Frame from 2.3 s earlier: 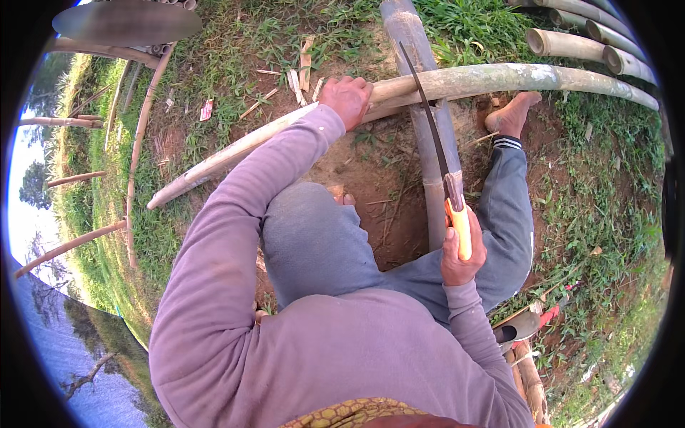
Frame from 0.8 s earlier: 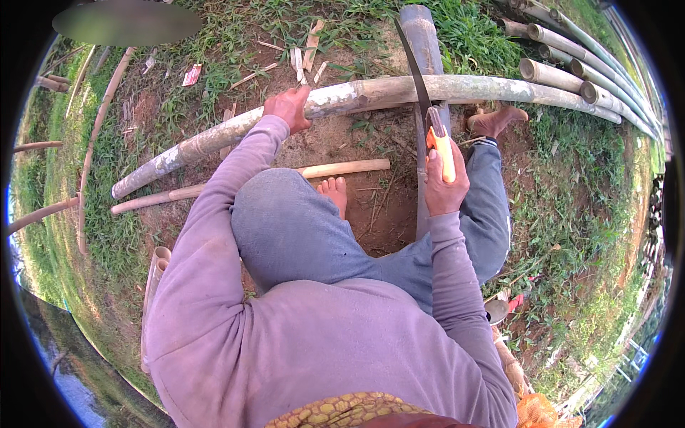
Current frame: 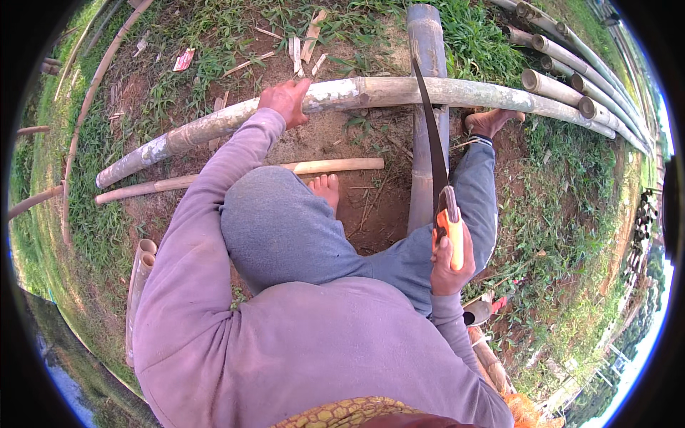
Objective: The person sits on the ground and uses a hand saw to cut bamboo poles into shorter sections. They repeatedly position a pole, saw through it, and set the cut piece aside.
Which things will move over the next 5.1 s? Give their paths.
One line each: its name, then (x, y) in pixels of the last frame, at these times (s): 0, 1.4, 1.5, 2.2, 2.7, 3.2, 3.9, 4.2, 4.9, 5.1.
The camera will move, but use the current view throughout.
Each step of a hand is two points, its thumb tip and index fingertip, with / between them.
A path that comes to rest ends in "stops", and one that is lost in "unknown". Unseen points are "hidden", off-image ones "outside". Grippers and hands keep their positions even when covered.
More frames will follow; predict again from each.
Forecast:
hand saw with orange handle: (441, 182) (431, 93) (429, 92) (438, 132) (443, 158) (444, 176) (433, 84) (443, 189) (433, 90) (435, 141)
right hand: (442, 233)/(454, 214) (443, 124)/(448, 117) (435, 138)/(448, 131) (448, 182)/(450, 184) (454, 218)/(454, 218) (451, 241)/(453, 239) (443, 117)/(443, 126) (444, 254)/(447, 251) (447, 132)/(455, 119) (446, 198)/(458, 179)

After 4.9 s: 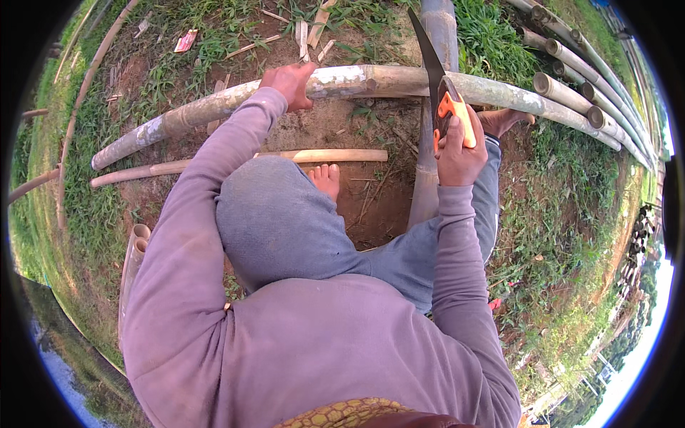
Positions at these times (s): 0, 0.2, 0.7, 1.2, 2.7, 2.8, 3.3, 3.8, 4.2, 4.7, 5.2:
hand saw with orange handle: (438, 81) (439, 134) (435, 100) (444, 163) (438, 135) (440, 173) (440, 164) (439, 149) (441, 154) (434, 76) (433, 78)
left hand: (307, 101)/(309, 71) (299, 104)/(304, 72) (297, 104)/(307, 72) (313, 101)/(310, 77) (309, 104)/(313, 72) (312, 104)/(313, 74) (313, 102)/(311, 76) (310, 103)/(312, 73) (320, 104)/(327, 71) (328, 100)/(329, 72) (325, 96)/(328, 67)
right hand: (451, 124)/(460, 112) (449, 193)/(461, 174) (440, 150)/(454, 134) (453, 223)/(466, 202) (444, 192)/(461, 172) (445, 230)/(462, 208) (449, 226)/(464, 203) (446, 208)/(463, 189) (444, 214)/(463, 196) (444, 115)/(458, 102) (440, 115)/(456, 103)

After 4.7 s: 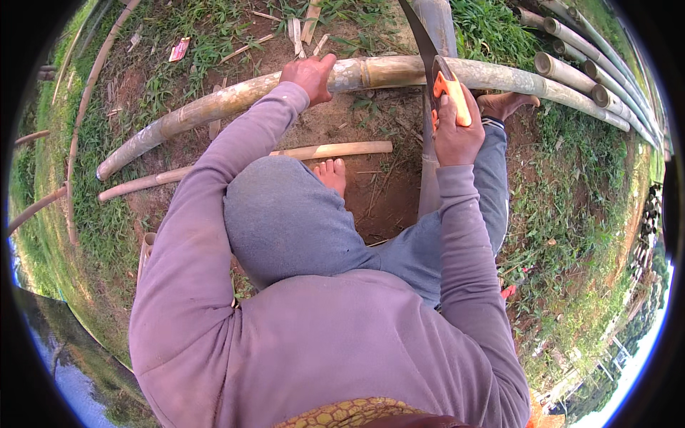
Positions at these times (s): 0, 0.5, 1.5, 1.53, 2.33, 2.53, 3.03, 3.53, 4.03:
hand saw with orange handle: (431, 62) (430, 65) (435, 80) (434, 84) (427, 68) (428, 70) (427, 69) (433, 96) (430, 77)
right hand: (445, 101)/(459, 87) (441, 102)/(457, 88) (445, 128)/(459, 114) (447, 146)/(461, 130) (440, 120)/(453, 103) (443, 123)/(455, 105) (441, 129)/(455, 112) (448, 150)/(461, 133) (444, 128)/(456, 113)

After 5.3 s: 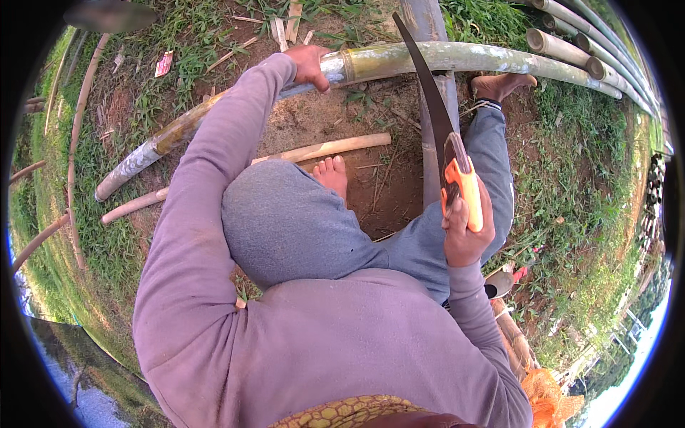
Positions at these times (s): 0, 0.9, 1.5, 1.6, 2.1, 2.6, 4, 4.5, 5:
hand saw with orange handle: (443, 131) (428, 74) (421, 42) (427, 77) (424, 86) (418, 117) (381, 122) stops
long thick bamboo pole: (353, 65) (354, 65) (356, 67) (349, 64) (344, 65) (513, 60) stops
white-mottled bamboo section: hidden hidden hidden hidden hidden (241, 112) (154, 301) (180, 341) (180, 346)
left hand: (321, 90)/(329, 65) (329, 88)/(324, 60) (332, 86)/(335, 55) (330, 87)/(333, 56) (322, 88)/(325, 57) (322, 102)/(326, 67) (140, 320)/(160, 310) (177, 285)/(173, 284) (187, 275)/(161, 277)
right hand: (456, 185)/(468, 165) (447, 136)/(458, 117) (443, 88)/(452, 75) (449, 137)/(461, 120) (441, 142)/(453, 124) (420, 156)/(437, 136) (150, 174)/(173, 154) (241, 126)/(237, 112) (396, 171)/(399, 156)

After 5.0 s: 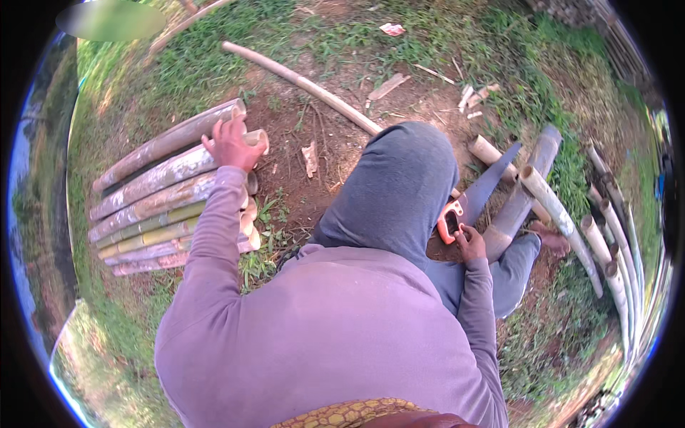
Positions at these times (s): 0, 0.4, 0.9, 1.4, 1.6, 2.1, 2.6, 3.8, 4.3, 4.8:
long thick bamboo pole: (565, 225) (565, 225) (566, 231) (561, 205) (521, 166) (512, 169) (482, 137) (453, 105) stops
white-mottled bamboo section: (177, 170) hidden hidden hidden hidden hidden hidden hidden (171, 151) (171, 151)
thin pale bamboo measuring stick: (316, 91) (316, 91) (316, 91) (316, 91) (316, 91) (316, 91) (316, 91) (326, 102) (415, 89) (415, 88)
left hand: (264, 138)/(246, 115) (335, 97)/(337, 72) (511, 188)/(531, 166) (447, 104)/(468, 89) (344, 42)/(368, 23) (430, 132)/(457, 106) (396, 97)/(413, 75) (331, 112)/(342, 97) (456, 141)/(461, 130) (459, 135)/(462, 124)
right hand: (457, 233)/(462, 228) (447, 222)/(453, 216) (452, 227)/(456, 223) (482, 222)/(481, 222) (489, 222)/(487, 222) (467, 219)/(471, 219) (462, 231)/(465, 231) (442, 197)/(459, 183) (516, 205)/(528, 190) (520, 188)/(528, 176)

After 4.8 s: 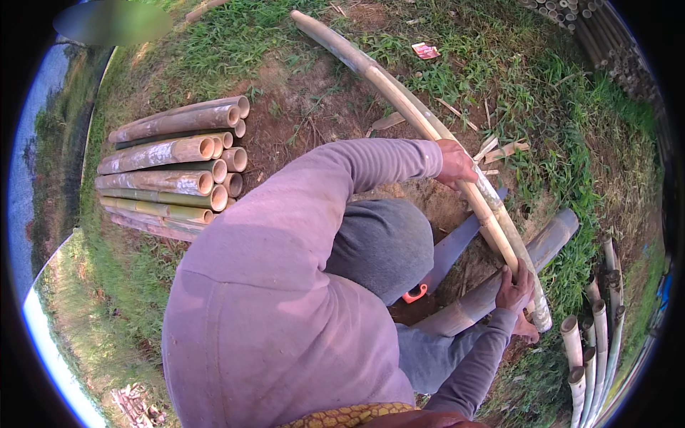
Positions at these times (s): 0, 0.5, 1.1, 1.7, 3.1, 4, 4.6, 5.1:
hand saw with orange handle: (447, 253) (447, 253) (429, 241) (442, 389) (495, 326) (512, 306) (514, 313) (526, 316)
long thick bamboo pole: (455, 148) (455, 148) (455, 148) (455, 148) (455, 148) (455, 148) (489, 211) (496, 213)
thin pale bamboo measuring stick: (423, 126) (492, 169) (506, 214) (508, 221) (506, 216) (446, 179) (362, 138) (362, 138)
left hand: (456, 193)/(465, 181) (477, 224)/(509, 206) (498, 220)/(510, 214) (507, 230)/(520, 224) (521, 267)/(531, 258) (482, 256)/(502, 251) (480, 220)/(502, 211) (494, 244)/(511, 232)
right hand: (507, 270)/(521, 259) (511, 255)/(523, 245) (395, 273)/(399, 270) (412, 418)/(420, 418) (475, 355)/(490, 355) (487, 333)/(502, 337) (492, 343)/(502, 342) (502, 346)/(513, 346)

